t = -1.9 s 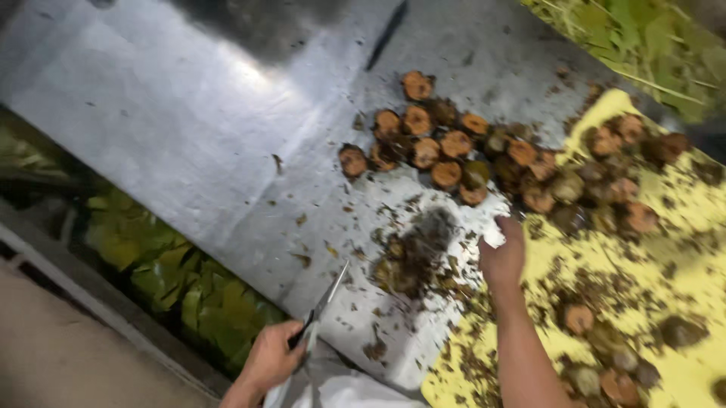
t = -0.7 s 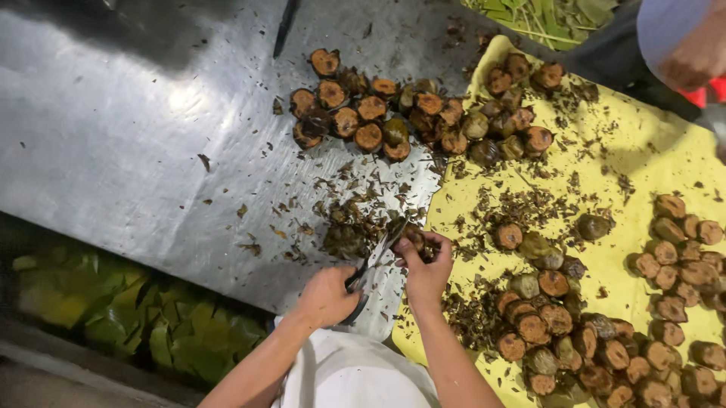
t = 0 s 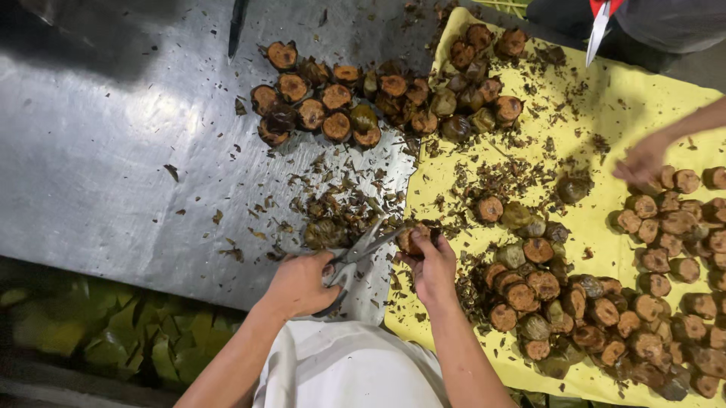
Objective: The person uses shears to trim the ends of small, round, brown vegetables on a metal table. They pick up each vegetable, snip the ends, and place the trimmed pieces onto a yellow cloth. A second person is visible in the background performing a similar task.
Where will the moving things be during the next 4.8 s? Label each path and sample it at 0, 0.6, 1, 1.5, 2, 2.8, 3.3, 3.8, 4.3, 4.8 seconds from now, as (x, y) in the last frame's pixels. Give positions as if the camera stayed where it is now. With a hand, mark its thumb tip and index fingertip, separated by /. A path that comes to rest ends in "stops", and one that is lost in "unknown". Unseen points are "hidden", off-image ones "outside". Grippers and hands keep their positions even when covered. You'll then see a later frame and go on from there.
metal shears with dark handles: (354, 255) (358, 257) (359, 253) (357, 251) (356, 254) (320, 252) (272, 307) (330, 232) (348, 241) (348, 249)
round brown vegetable: (415, 239) (410, 236) (414, 235) (419, 238) (403, 254) (552, 244) (530, 194) stops
round greenish-brown vegetable: (363, 118) (363, 118) (363, 118) (363, 118) (363, 118) (363, 118) (373, 116) (385, 184) (390, 225) (390, 236)
left hand: (335, 287)/(327, 269) (337, 286)/(334, 282) (334, 283)/(334, 263) (330, 280)/(331, 263) (332, 279)/(334, 270) (307, 278)/(304, 262) (270, 332)/(266, 318) (319, 265)/(310, 238) (328, 273)/(327, 268) (326, 282)/(322, 275)
right hand: (417, 235)/(420, 231) (412, 232)/(422, 223) (406, 237)/(413, 225) (411, 245)/(415, 231) (397, 267)/(393, 249) (534, 243)/(555, 241) (369, 149)/(366, 113) (389, 200)/(391, 181) (394, 232)/(398, 210) (384, 240)/(389, 218)

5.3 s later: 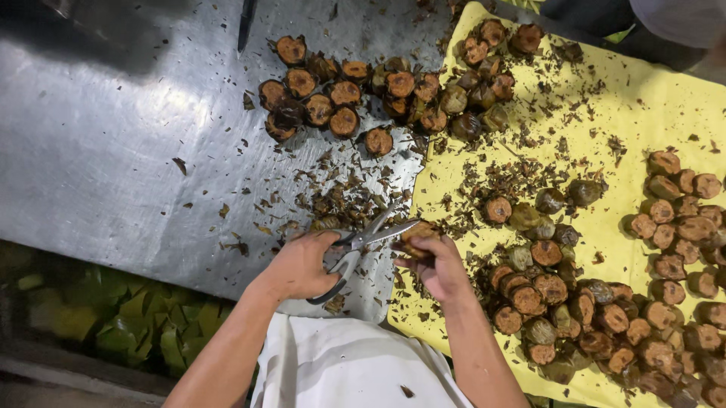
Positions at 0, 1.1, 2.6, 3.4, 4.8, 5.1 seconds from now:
metal shears with dark handles: (360, 241) (352, 238) (297, 271) (296, 251) (325, 246) (350, 254)
round greenish-brown vegetable: (417, 237) (409, 241) (488, 203) hidden hidden hidden
round brown vegetable: (344, 121) (344, 121) (344, 121) (361, 172) (392, 249) (397, 250)
left hand: (333, 273)/(336, 238) (333, 263)/(332, 255) (301, 294)/(304, 279) (291, 291)/(276, 260) (310, 283)/(310, 260) (323, 287)/(324, 255)
right hand: (415, 238)/(413, 232) (413, 249)/(418, 232) (474, 200)/(478, 194) (370, 178)/(379, 168) (398, 240)/(401, 229) (391, 250)/(393, 236)

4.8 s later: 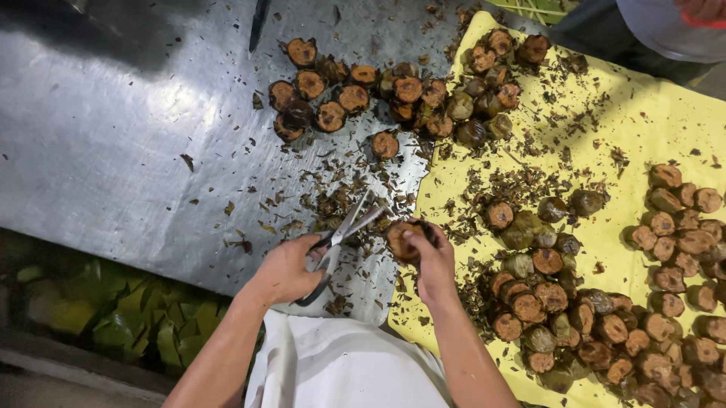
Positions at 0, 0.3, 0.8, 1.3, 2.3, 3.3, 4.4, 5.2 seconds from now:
metal shears with dark handles: (337, 238) (361, 246) (354, 248) (362, 259) (364, 251) (288, 265) (344, 248) (356, 244)
round brown vegetable: (405, 240) (409, 241) (420, 248) (414, 252) (417, 261) hidden hidden hidden
round brown vegetable: (385, 145) (385, 145) (385, 145) (385, 145) (385, 145) (373, 185) (394, 220) (395, 250)
left hand: (322, 272)/(322, 251) (334, 277)/(335, 246) (328, 277)/(333, 256) (335, 279)/(340, 270) (337, 277)/(341, 268) (285, 294)/(279, 283) (327, 280)/(323, 262) (323, 276)/(330, 238)
right hand: (408, 234)/(410, 224) (400, 244)/(402, 231) (409, 249)/(420, 235) (406, 261)/(405, 246) (416, 273)/(411, 247) (378, 191)/(387, 176) (390, 227)/(396, 208) (387, 273)/(384, 242)

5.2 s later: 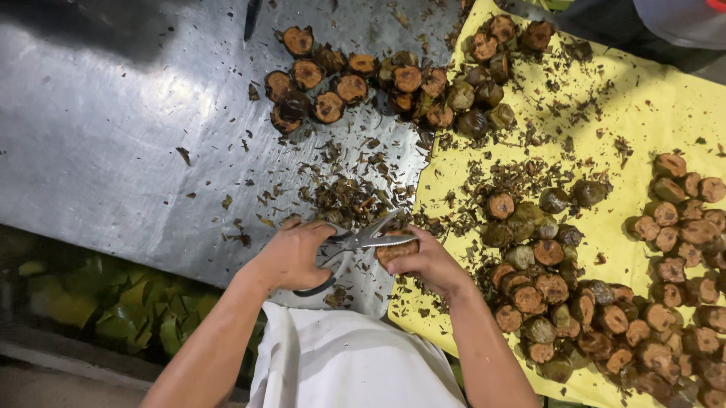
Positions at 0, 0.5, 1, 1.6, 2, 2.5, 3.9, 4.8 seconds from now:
metal shears with dark handles: (356, 240) (348, 244) (361, 258) (331, 253) (253, 308) (285, 251) (348, 238) (367, 236)
round brown vegetable: (396, 247) (402, 259) (415, 261) hidden hidden hidden hidden hidden
round brown vegetable: (328, 107) (328, 107) (328, 107) (328, 107) (333, 111) (369, 200) (389, 217) (408, 236)
left hand: (323, 272)/(330, 234) (321, 270)/(327, 253) (337, 274)/(335, 265) (318, 274)/(318, 265) (268, 330)/(248, 306) (289, 283)/(275, 261) (330, 270)/(327, 261) (339, 265)/(339, 240)
right hand: (388, 269)/(384, 238) (393, 278)/(398, 243) (404, 279)/(397, 254) (559, 271)/(587, 274) (351, 131)/(337, 104) (375, 190)/(386, 188) (387, 223)/(396, 203) (396, 238)/(405, 220)

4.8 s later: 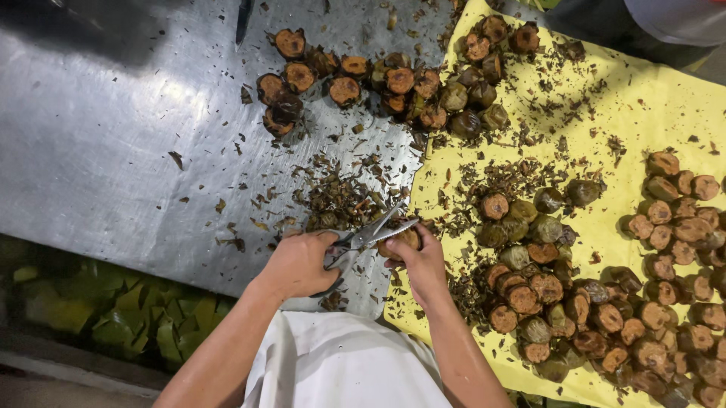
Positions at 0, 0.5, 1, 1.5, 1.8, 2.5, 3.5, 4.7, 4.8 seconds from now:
metal shears with dark handles: (361, 240) (305, 259) (256, 316) (262, 259) (323, 233) (322, 242) (338, 242) (285, 259) (273, 270)
round brown vegetable: (400, 240) (474, 268) hidden hidden hidden hidden hidden hidden hidden
round dark brown vegetable: (287, 108) (287, 108) (287, 108) (328, 166) (346, 228) (356, 238) (365, 221) (528, 245) hidden
left hand: (333, 270)/(333, 244) (294, 283)/(290, 265) (260, 333)/(250, 323) (264, 293)/(247, 264) (305, 272)/(299, 236) (301, 271)/(302, 242) (330, 283)/(314, 252) (284, 284)/(272, 260) (269, 302)/(264, 300)
right hand: (390, 242)/(399, 224) (467, 264)/(470, 248) (324, 146)/(306, 112) (360, 167)/(345, 158) (351, 234)/(351, 218) (364, 248)/(361, 234) (375, 219)/(387, 211) (510, 256)/(535, 245) (471, 217)/(489, 199)

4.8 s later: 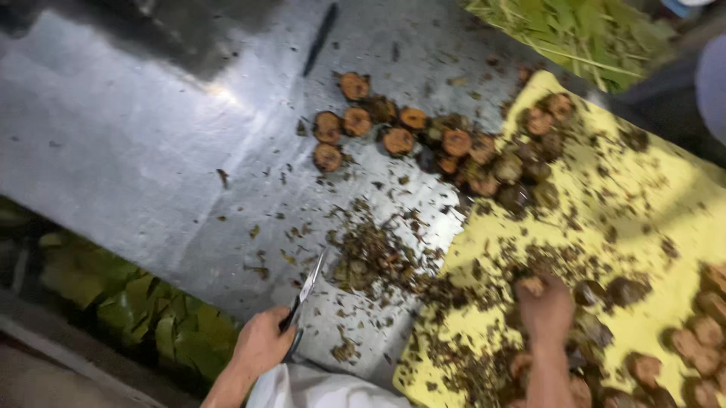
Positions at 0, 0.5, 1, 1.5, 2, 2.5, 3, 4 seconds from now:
metal shears with dark handles: (302, 297) (248, 331) (336, 277) (333, 290) (351, 292) (350, 286) (356, 293) (343, 282)
round brown vegetable: (327, 158) (299, 174) (351, 274) (378, 303) (374, 322) (379, 325) (382, 330) (390, 331)
left hand: (292, 331)/(287, 326) (263, 349)/(239, 337) (335, 315)/(316, 288) (328, 311)/(328, 307) (322, 320)/(321, 309) (319, 319)/(323, 279) (328, 316)/(328, 307) (319, 308)/(326, 280)
right hand: (514, 284)/(537, 268) (318, 194)/(330, 174) (371, 254)/(384, 236) (389, 263)/(411, 248) (387, 298)/(399, 263) (396, 304)/(403, 271) (402, 301)/(400, 287) (399, 309)/(404, 278)

